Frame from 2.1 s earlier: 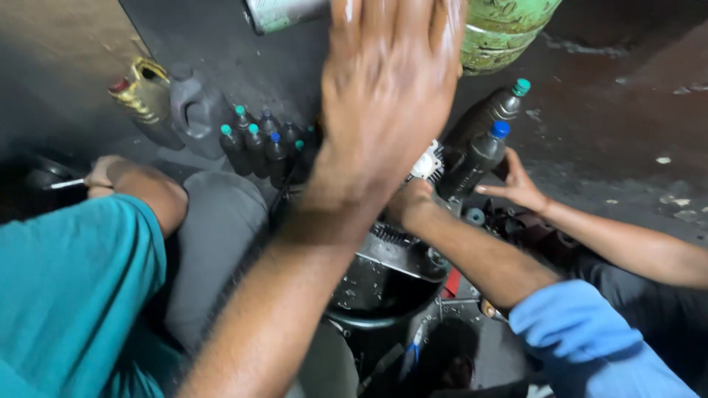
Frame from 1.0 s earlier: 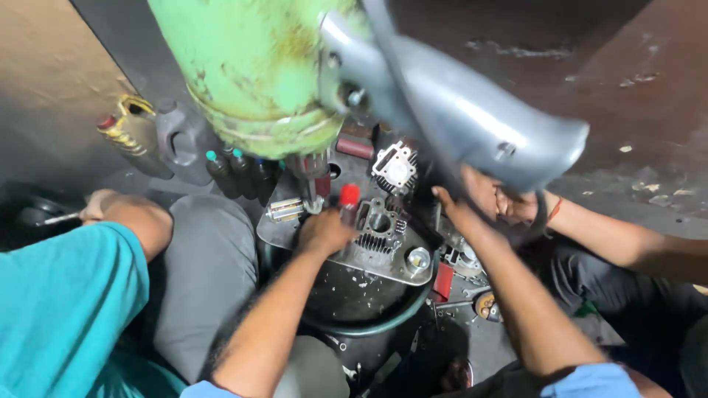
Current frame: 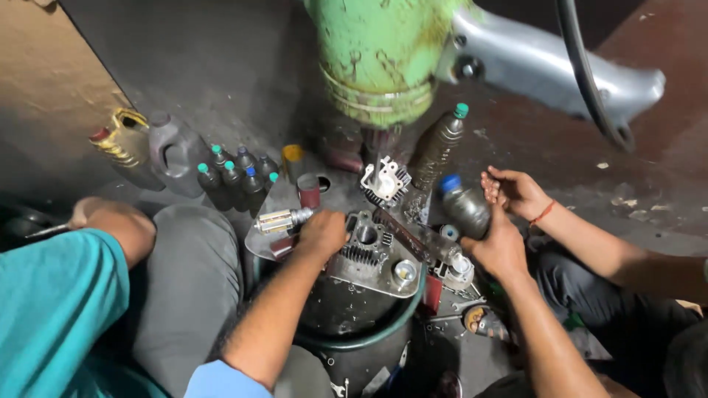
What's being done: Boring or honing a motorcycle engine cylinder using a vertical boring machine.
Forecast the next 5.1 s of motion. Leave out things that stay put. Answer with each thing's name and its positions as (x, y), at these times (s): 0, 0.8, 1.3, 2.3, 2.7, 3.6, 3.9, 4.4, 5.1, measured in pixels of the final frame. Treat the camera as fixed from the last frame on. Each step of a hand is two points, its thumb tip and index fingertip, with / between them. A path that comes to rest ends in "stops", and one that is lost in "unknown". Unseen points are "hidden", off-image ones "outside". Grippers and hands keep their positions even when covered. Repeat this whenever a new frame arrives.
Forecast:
blue-capped plastic bottle of dark fluid: (467, 212) (476, 282) (477, 278) (488, 273) (477, 266) (479, 267) (479, 265) (455, 240) (462, 232)
small silver piston: (404, 272) (404, 272) (404, 272) (404, 236) (379, 226) (371, 243) (372, 232) (375, 219) (372, 237)
left hand: (344, 232)/(340, 228) (357, 240)/(361, 235) (356, 235)/(362, 221) (397, 254)/(399, 231) (381, 240)/(382, 220) (381, 224)/(377, 226) (393, 224)/(372, 220) (372, 222)/(379, 213) (370, 244)/(374, 218)
right hand: (462, 234)/(494, 192) (472, 271)/(469, 257) (465, 268)/(462, 253) (470, 284)/(474, 256) (458, 267)/(465, 245) (467, 261)/(465, 246) (466, 267)/(464, 248) (447, 269)/(470, 233) (453, 260)/(482, 229)

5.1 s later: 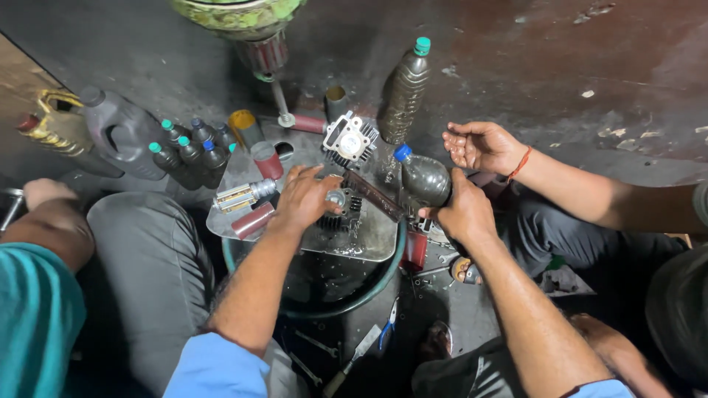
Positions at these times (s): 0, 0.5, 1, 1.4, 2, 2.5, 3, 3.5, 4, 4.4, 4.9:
blue-capped plastic bottle of dark fluid: (428, 184) (406, 142) (400, 150) stops
small silver piston: (334, 200) (338, 201) (342, 202) (344, 206) (347, 210) stops
dark brown flat bar: (373, 195) (373, 195) (373, 195) hidden hidden hidden (390, 224) (344, 293) hidden hidden hidden
left hand: (337, 208)/(338, 180) (337, 210)/(348, 176) (341, 208)/(345, 176) (341, 192)/(342, 166) (335, 209)/(335, 190) (339, 194)/(336, 183) (343, 208)/(341, 208) (340, 210)/(341, 208) (332, 208)/(334, 205) (332, 209)/(337, 209) (336, 213)/(339, 212)
right hand: (421, 215)/(450, 179) (384, 156)/(415, 126) (385, 170)/(413, 146) (345, 207)/(364, 195) (347, 210)/(354, 191) (354, 210)/(378, 188) (395, 254)/(402, 245) (346, 311)/(350, 306) (453, 179)/(441, 182) (459, 174)/(447, 177) (462, 170)/(449, 173)

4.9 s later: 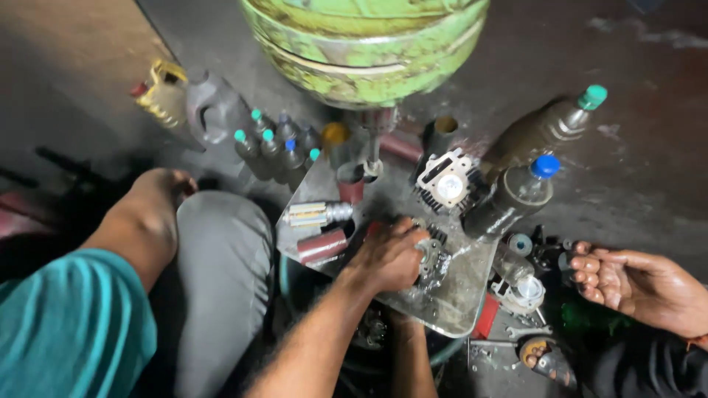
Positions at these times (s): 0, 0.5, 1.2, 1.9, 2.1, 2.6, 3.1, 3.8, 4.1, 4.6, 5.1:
small silver piston: (423, 256) (425, 256) (484, 272) (456, 300) stops
red-topped honing tool: (373, 232) (373, 232) (373, 232) (383, 266) (371, 262) (397, 246) (456, 236) (461, 290) (464, 292) (470, 293) (443, 240)
maroon sandpaper sleeve: hidden hidden (368, 281) (383, 280) (387, 280) (398, 280) (473, 270) (461, 318) (465, 322) (475, 318) (446, 264)
dark brown flat bar: hidden hidden hidden (527, 318) (475, 290) hidden hidden hidden hidden hidden hidden
left hand: (412, 265)/(414, 263) (424, 276)/(422, 266) (490, 309)/(486, 287) (382, 313)/(361, 278) (380, 321)/(360, 287) (403, 286)/(394, 276) (459, 264)/(471, 230) (485, 341)/(492, 310) (497, 341)/(503, 311) (499, 340)/(506, 303) (472, 276)/(455, 234)
right hand: (604, 256)/(578, 253) (608, 258)/(581, 254) (622, 257)/(597, 253) (555, 346)/(575, 340) (498, 314)/(526, 303) (441, 305)/(453, 271) (499, 286)/(482, 249) (481, 249)/(494, 263) (487, 246)/(500, 264) (485, 250)/(498, 253) (464, 248)/(468, 246)

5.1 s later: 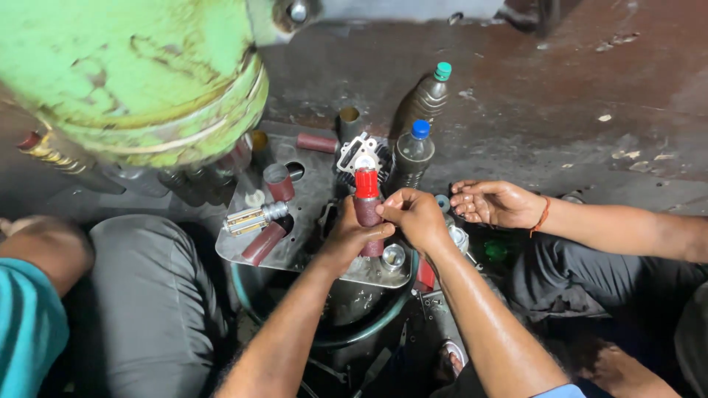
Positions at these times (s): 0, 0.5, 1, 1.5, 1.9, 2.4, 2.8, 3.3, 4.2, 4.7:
red-topped honing tool: (368, 210) (369, 210) (387, 241) (392, 218) (415, 218) (408, 215) (395, 225) (402, 256) (400, 251) (382, 230)
maroon sandpaper sleeve: (370, 224) (372, 226) (381, 257) (381, 253) (391, 245) (402, 236) (395, 239) (399, 270) (399, 261) (379, 249)
left hand: (389, 228)/(372, 200) (382, 229)/(373, 200) (393, 267)/(403, 244) (389, 256)/(393, 229) (390, 260)/(390, 257) (404, 232)/(398, 205) (407, 244)/(407, 225) (415, 280)/(425, 252) (416, 273)/(419, 246) (395, 256)/(403, 233)
right hand: (380, 208)/(384, 207) (383, 209)/(390, 203) (382, 222)/(385, 198) (405, 190)/(393, 191) (392, 203)/(399, 191) (410, 186)/(402, 180) (434, 185)/(404, 185) (400, 209)/(406, 216) (396, 196)/(411, 209) (393, 225)/(388, 191)

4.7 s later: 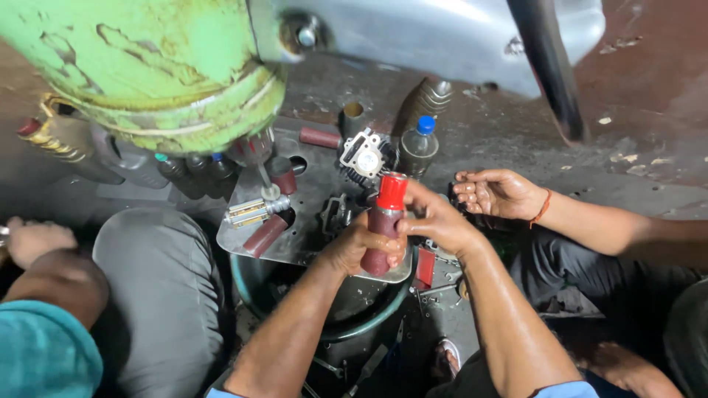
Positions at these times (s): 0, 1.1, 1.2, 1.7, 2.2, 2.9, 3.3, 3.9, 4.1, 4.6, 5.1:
green two-handled power drill: (155, 66) (155, 66) (155, 66) (155, 66) (155, 66) (155, 66) (155, 66) (155, 66) (155, 66) (155, 66) (377, 20)
red-topped honing tool: (384, 221) (354, 201) (357, 200) (351, 207) (350, 209) (349, 208) hidden hidden hidden hidden (354, 213)
maroon sandpaper sleeve: (381, 240) (352, 213) (354, 211) hidden hidden hidden hidden hidden hidden hidden hidden
left hand: (396, 247)/(404, 225) (359, 223)/(345, 184) (359, 222)/(346, 183) (366, 224)/(355, 202) (362, 233)/(355, 200) (356, 225)/(355, 205) (352, 222)/(348, 193) (347, 161)/(330, 134) (343, 151)/(329, 138) (346, 151)/(332, 161) (371, 165)/(345, 127)
right hand: (395, 217)/(390, 183) (379, 196)/(388, 167) (377, 198)/(385, 170) (339, 199)/(363, 181) (351, 214)/(355, 192) (347, 208)/(362, 195) (357, 226)/(357, 210) (393, 227)/(391, 214) (377, 219)/(377, 207) (376, 212)/(372, 203) (479, 91)/outside

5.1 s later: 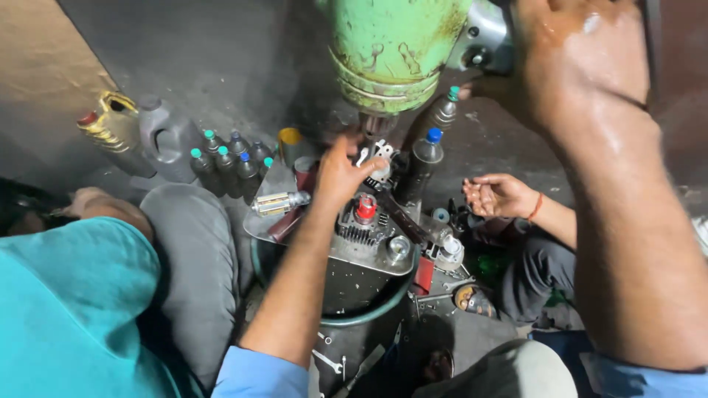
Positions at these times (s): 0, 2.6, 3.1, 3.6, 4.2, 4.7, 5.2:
green two-handled power drill: (396, 46) hidden (393, 93) stops

